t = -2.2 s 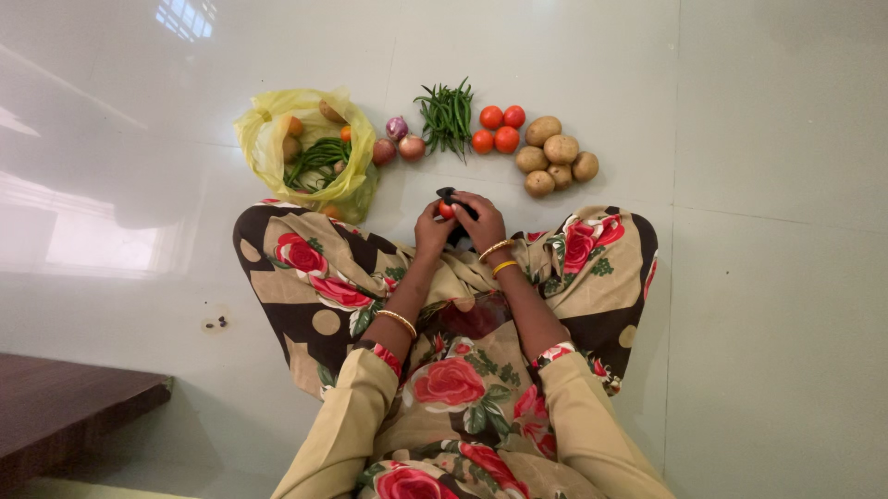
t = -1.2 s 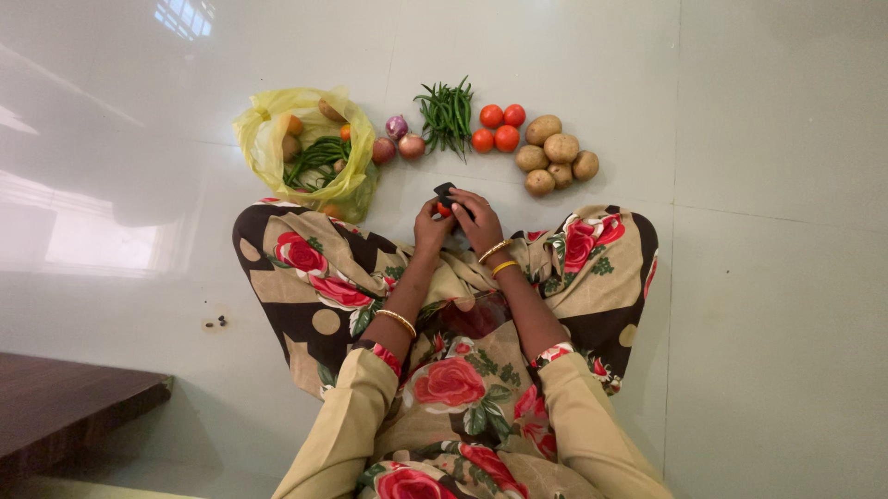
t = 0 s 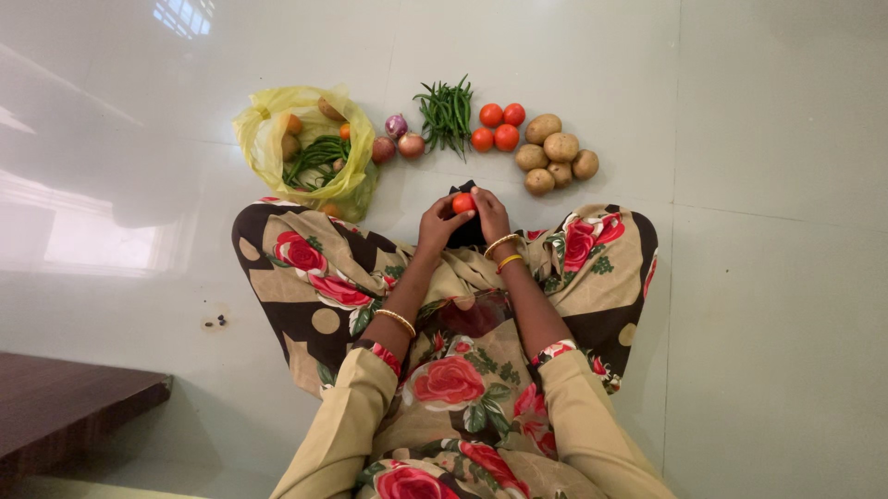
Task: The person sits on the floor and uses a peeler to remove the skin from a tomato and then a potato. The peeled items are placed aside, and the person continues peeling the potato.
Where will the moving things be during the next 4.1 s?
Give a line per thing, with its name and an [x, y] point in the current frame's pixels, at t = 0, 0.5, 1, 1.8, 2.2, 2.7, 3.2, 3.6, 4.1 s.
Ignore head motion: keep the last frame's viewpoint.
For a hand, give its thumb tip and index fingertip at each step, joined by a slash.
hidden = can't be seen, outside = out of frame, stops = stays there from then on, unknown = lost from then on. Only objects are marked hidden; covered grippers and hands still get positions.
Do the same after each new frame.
red tomato: [462, 204] [458, 208] [483, 195] [461, 211] [469, 210] [461, 202] [472, 203] [455, 210] [458, 208]
black cloth: [466, 216] [456, 210] [473, 195] [446, 200] [432, 193] [435, 203] [454, 216] [443, 211] [444, 208]
left hand: [471, 213]/[462, 195] [442, 194]/[459, 197] [454, 201]/[444, 194] [433, 196]/[439, 192] [420, 190]/[425, 187] [435, 201]/[437, 195] [451, 210]/[457, 213] [442, 208]/[449, 207] [443, 206]/[450, 203]
right hand: [476, 191]/[470, 193] [467, 200]/[459, 189] [484, 194]/[488, 176] [470, 208]/[461, 185] [471, 203]/[468, 192] [451, 213]/[458, 187] [457, 210]/[472, 189] [447, 226]/[452, 191] [449, 220]/[459, 191]

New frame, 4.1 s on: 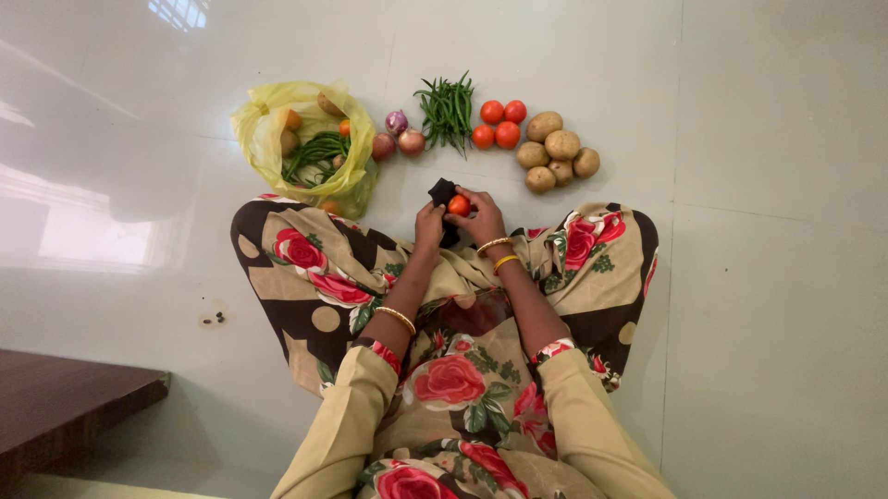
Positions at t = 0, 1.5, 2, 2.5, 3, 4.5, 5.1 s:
right hand: [448, 217]/[459, 188] [449, 209]/[457, 191] [451, 211]/[460, 195] [460, 201]/[472, 183] [449, 210]/[468, 194] [456, 203]/[473, 184] [460, 200]/[472, 187]

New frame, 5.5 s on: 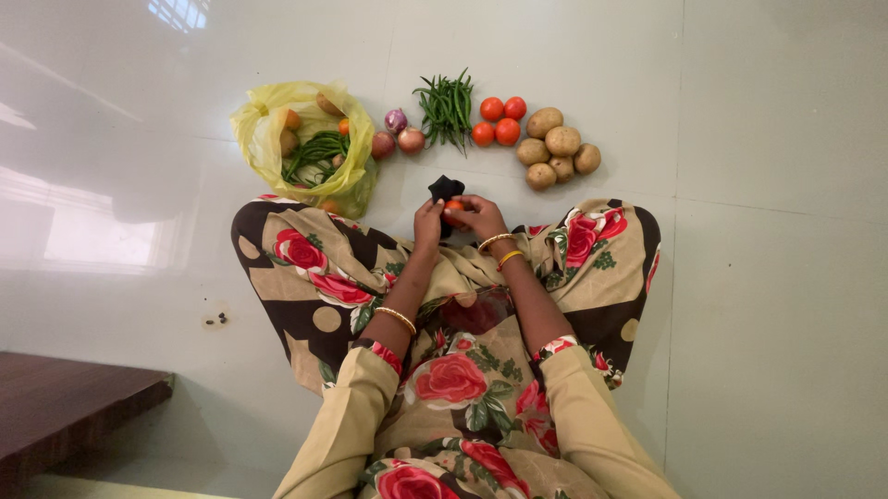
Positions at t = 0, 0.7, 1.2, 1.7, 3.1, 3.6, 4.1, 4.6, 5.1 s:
red tomato: [454, 208] [453, 210] [472, 194] [480, 191] [464, 203] [478, 188] [460, 167] [463, 68] [458, 107]
black cloth: [445, 197] [447, 196] [454, 207] [461, 209] [448, 208] [458, 206] [449, 197] [452, 183] [448, 182]
left hand: [441, 197]/[449, 197] [443, 199]/[451, 200] [451, 204]/[456, 203] [456, 207]/[462, 205] [447, 202]/[452, 207] [454, 204]/[460, 203] [440, 193]/[448, 193] [440, 183]/[448, 180] [435, 182]/[443, 179]
right hand: [451, 211]/[453, 202] [450, 221]/[452, 204] [462, 202]/[474, 184] [470, 197]/[483, 182] [457, 213]/[471, 189] [472, 192]/[481, 180] [456, 182]/[469, 161] [478, 93]/[487, 69] [464, 105]/[471, 81]

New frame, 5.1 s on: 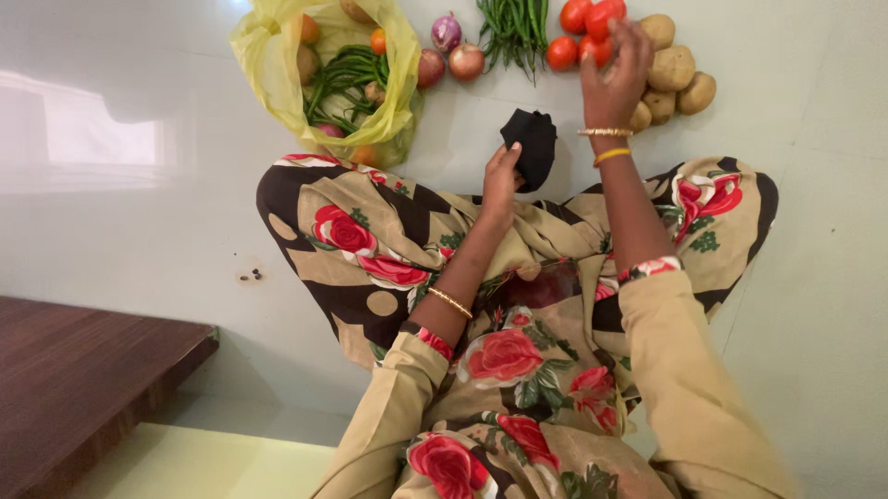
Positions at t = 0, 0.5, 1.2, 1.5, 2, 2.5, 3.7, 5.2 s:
black cloth: [530, 147] [553, 176] [488, 176] [465, 184] [472, 189] [539, 174] [555, 185] [543, 192]
brown potato: [305, 64] [305, 64] [259, 92] [273, 78] [277, 100] [520, 194] [557, 234] [527, 239]
left hand: [517, 145]/[524, 139] [552, 164]/[557, 148] [273, 88]/[234, 89] [279, 54]/[253, 78] [244, 86]/[260, 72] [518, 184]/[507, 156] [519, 315]/[539, 302] unknown
right hand: [588, 53]/[612, 22] [558, 166]/[555, 144] [489, 173]/[486, 162] [468, 195]/[479, 183] [479, 198]/[484, 175] [550, 169]/[531, 169] [545, 192]/[544, 183] [538, 199]/[528, 197]

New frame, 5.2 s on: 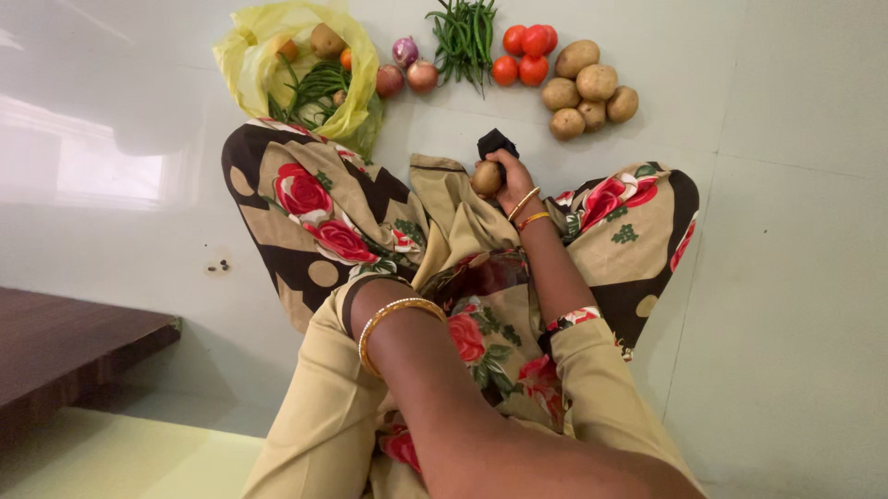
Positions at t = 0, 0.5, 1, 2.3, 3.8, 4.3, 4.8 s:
black cloth: [497, 146] [496, 141] [504, 118] [527, 129] [500, 124] [465, 132] [484, 124]
brown potato: [486, 177] [487, 173] [494, 150] [505, 135] [483, 140] [457, 146] [468, 142]
right hand: [494, 152]/[486, 155] [493, 150]/[485, 154] [506, 128]/[493, 135] [541, 123]/[519, 120] [512, 117]/[489, 118] [471, 137]/[473, 126] [486, 126]/[484, 128]

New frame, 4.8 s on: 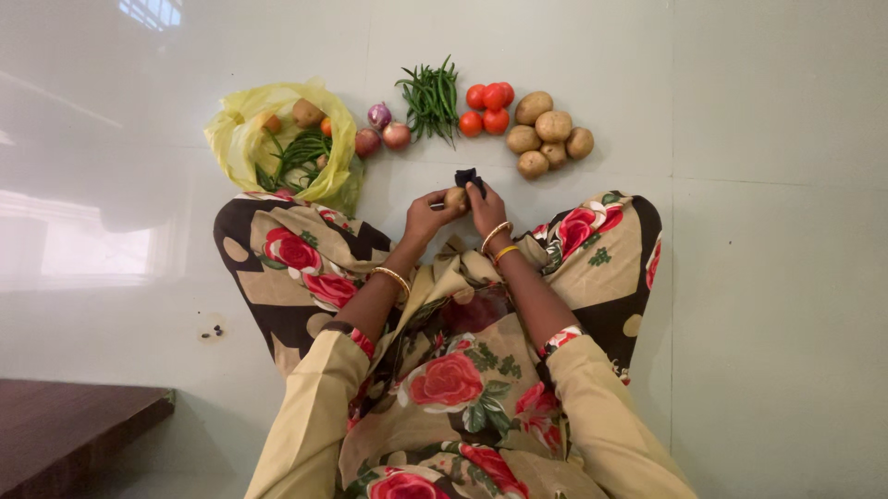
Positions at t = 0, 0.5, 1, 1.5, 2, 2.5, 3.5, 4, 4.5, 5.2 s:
black cloth: [469, 182] [470, 185] [469, 187] [468, 184] [436, 197] [458, 181] [451, 185] [464, 185] [442, 190] [438, 191]
right hand: [470, 183]/[469, 185] [474, 179]/[471, 187] [470, 180]/[471, 173] [471, 182]/[471, 174] [443, 197]/[441, 184] [461, 183]/[462, 186] [456, 187]/[455, 176] [464, 180]/[467, 185] [448, 192]/[447, 182] [446, 199]/[437, 182]

